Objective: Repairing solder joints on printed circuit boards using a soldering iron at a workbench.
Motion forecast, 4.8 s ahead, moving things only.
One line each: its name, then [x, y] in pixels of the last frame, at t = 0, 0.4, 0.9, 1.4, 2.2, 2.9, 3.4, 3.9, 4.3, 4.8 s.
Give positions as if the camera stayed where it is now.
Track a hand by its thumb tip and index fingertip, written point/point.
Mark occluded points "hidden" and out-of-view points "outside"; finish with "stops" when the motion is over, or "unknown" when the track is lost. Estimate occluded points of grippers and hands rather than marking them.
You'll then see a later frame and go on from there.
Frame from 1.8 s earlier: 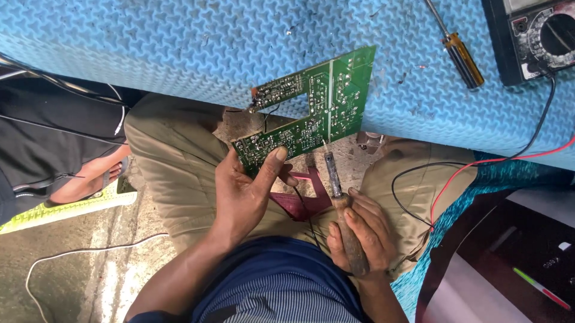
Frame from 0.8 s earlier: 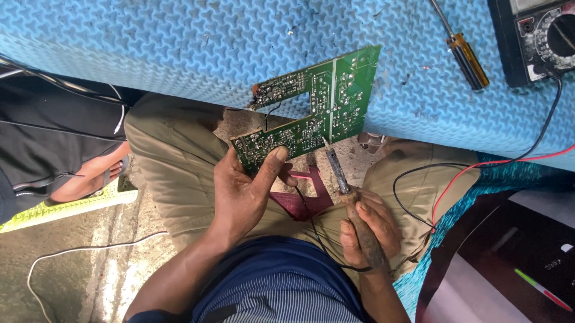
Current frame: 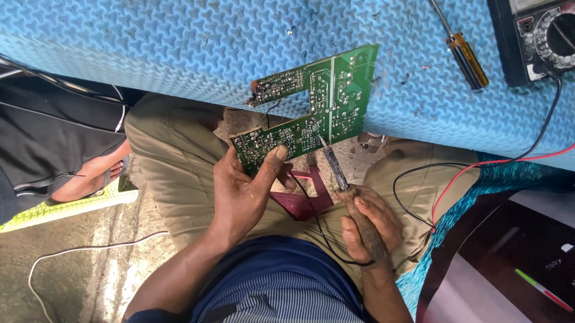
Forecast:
green notched circuit board: [315, 116] [315, 114] [314, 113] [314, 113] [315, 111] [314, 112] [313, 110] [314, 110] [315, 108] [344, 131]
wooden-handled soldering iron: [348, 196] [352, 190] [349, 193] [350, 199] [353, 195] [355, 195] [353, 193] [352, 194] [351, 199] [465, 177]
left hand: [285, 149]/[273, 161] [285, 147]/[280, 151] [283, 146]/[281, 151] [284, 146]/[276, 157] [285, 146]/[277, 160] [283, 146]/[276, 158] [283, 144]/[277, 160] [282, 143]/[276, 160] [282, 146]/[276, 158] [300, 163]/[299, 170]
right hand: [345, 223]/[357, 203] [353, 216]/[359, 194] [346, 218]/[358, 198] [352, 227]/[361, 204] [361, 230]/[367, 199] [362, 225]/[372, 198] [360, 224]/[367, 197] [355, 230]/[362, 200] [353, 228]/[360, 208] [414, 198]/[462, 193]

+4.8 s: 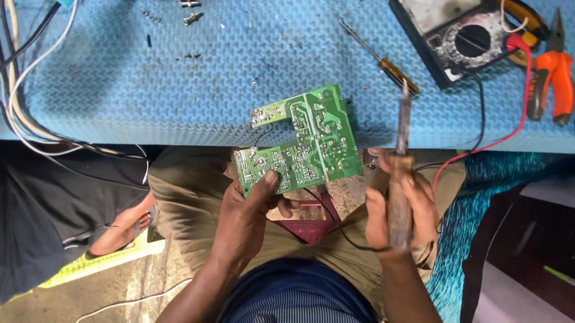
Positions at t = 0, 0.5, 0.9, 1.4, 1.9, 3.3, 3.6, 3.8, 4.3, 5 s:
green notched circuit board: [303, 145] [304, 150] [299, 145] [286, 134] [288, 134] [280, 4] [279, 3] [277, 0] [274, 6] [275, 10]
wooden-handled soldering iron: [401, 164] [369, 143] [376, 145] [358, 137] [341, 210] [352, 92] [332, 76] [321, 71] [315, 83] [313, 76]
left hand: [271, 175]/[273, 182] [273, 179]/[270, 205] [276, 189]/[273, 195] [272, 179]/[269, 171] [276, 174]/[261, 182] [275, 44]/[256, 41] [271, 43]/[248, 34] [268, 43]/[250, 31] [265, 46]/[250, 33] [264, 46]/[249, 45]
right hand: [368, 190]/[400, 178] [351, 174]/[371, 163] [349, 172]/[374, 163] [345, 167]/[367, 148] [339, 231]/[350, 219] [351, 115]/[364, 95] [326, 98]/[336, 80] [318, 96]/[330, 79] [312, 106]/[323, 90] [311, 94]/[320, 83]

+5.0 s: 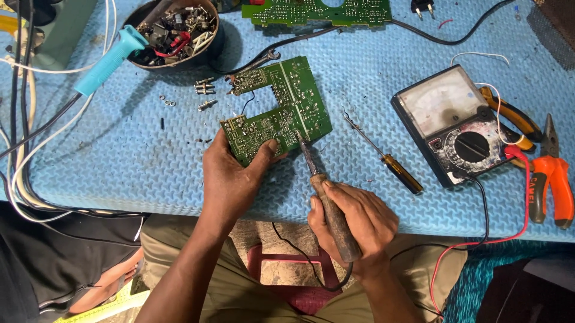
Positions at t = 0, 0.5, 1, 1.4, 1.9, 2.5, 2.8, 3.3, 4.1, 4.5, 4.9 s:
green notched circuit board: [284, 109] [285, 108] [285, 108] [284, 108] [276, 132] [314, 110] [333, 104] [315, 109] [304, 115] [308, 114] [301, 117]
wooden-handled soldering iron: [319, 180] [321, 180] [321, 180] [325, 179] [385, 173] [360, 146] [361, 145] [347, 149] [342, 152] [341, 153] [333, 158]
left hand: [272, 141]/[257, 137] [273, 142]/[259, 129] [273, 143]/[258, 128] [271, 143]/[258, 132] [242, 126]/[244, 98] [251, 137]/[254, 93] [295, 164]/[291, 141] [308, 154]/[305, 145] [308, 176]/[295, 154] [317, 172]/[292, 143] [315, 179]/[284, 147]
right hand: [316, 197]/[325, 188] [321, 199]/[329, 188] [320, 200]/[329, 189] [325, 200]/[332, 186] [365, 206]/[389, 189] [328, 170]/[361, 146] [334, 167]/[362, 146] [323, 172]/[348, 152] [322, 174]/[345, 154] [323, 175]/[345, 155] [315, 181]/[335, 163]

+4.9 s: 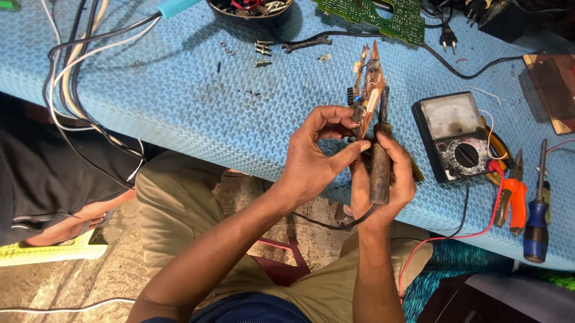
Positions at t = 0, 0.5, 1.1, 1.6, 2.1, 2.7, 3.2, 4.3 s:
green notched circuit board: [369, 92] [355, 95] [331, 121] [327, 127] [325, 128] [321, 123] [317, 116] [317, 116]
wooden-handled soldering iron: [383, 132] [373, 135] [356, 157] [355, 162] [368, 171] [360, 188] [351, 189] [340, 186]
left hand: [366, 144]/[348, 113] [356, 144]/[342, 114] [329, 164]/[315, 140] [320, 173]/[307, 146] [319, 167]/[309, 139] [306, 159]/[299, 135] [300, 147]/[294, 120] [299, 148]/[297, 119]
right hand: [360, 149]/[384, 136] [351, 150]/[374, 139] [337, 170]/[348, 161] [341, 178]/[354, 168] [353, 195]/[365, 180] [362, 207]/[371, 197] [353, 208]/[365, 196] [344, 205]/[353, 191]

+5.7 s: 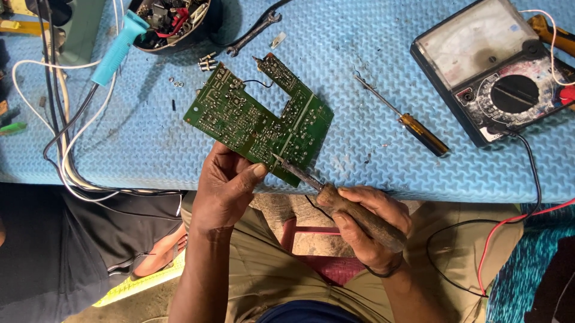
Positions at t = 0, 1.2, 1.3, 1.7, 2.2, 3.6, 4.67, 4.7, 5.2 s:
wooden-handled soldering iron: [328, 194] [317, 203] [319, 201] [314, 205] [317, 204] [327, 205] [318, 209] stops
left hand: [262, 170]/[251, 132] [263, 171]/[251, 132] [263, 171]/[250, 134] [262, 170]/[250, 131] [264, 170]/[250, 136] [267, 171]/[255, 138] [268, 172]/[256, 147] stops
right hand: [341, 215]/[346, 192] [318, 226]/[330, 211] [324, 221]/[334, 206] [313, 225]/[325, 212] [320, 225]/[331, 210] [335, 235]/[346, 210] [320, 230]/[330, 218] stops

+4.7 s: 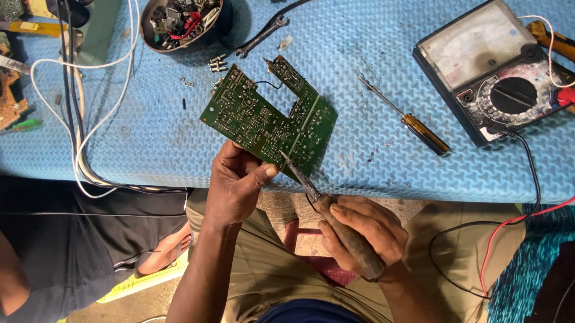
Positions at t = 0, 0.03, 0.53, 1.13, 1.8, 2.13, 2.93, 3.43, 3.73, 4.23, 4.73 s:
green notched circuit board: [282, 122] [282, 122] [282, 121] [294, 120] [323, 97] [319, 100] [308, 104] [288, 116] [296, 123] [294, 121] [295, 118]
wooden-handled soldering iron: [323, 204] [323, 204] [323, 203] [349, 202] [413, 186] [416, 185] [398, 189] [380, 193] [357, 200] stops
left hand: [275, 168]/[264, 145] [275, 168]/[264, 145] [275, 168]/[263, 146] [293, 175]/[275, 153] [335, 175]/[311, 130] [337, 174]/[306, 137] [323, 171]/[306, 142] [308, 174]/[292, 146] [301, 169]/[280, 155] [297, 171]/[286, 150] [292, 166]/[276, 159]
right hand: [324, 224]/[334, 212] [325, 225]/[334, 211] [325, 223]/[336, 211] [355, 225]/[364, 205] [424, 211]/[428, 185] [427, 207]/[430, 182] [409, 213]/[416, 187] [388, 220]/[402, 197] [364, 223]/[377, 202] [362, 221]/[370, 200] [363, 217]/[369, 197]

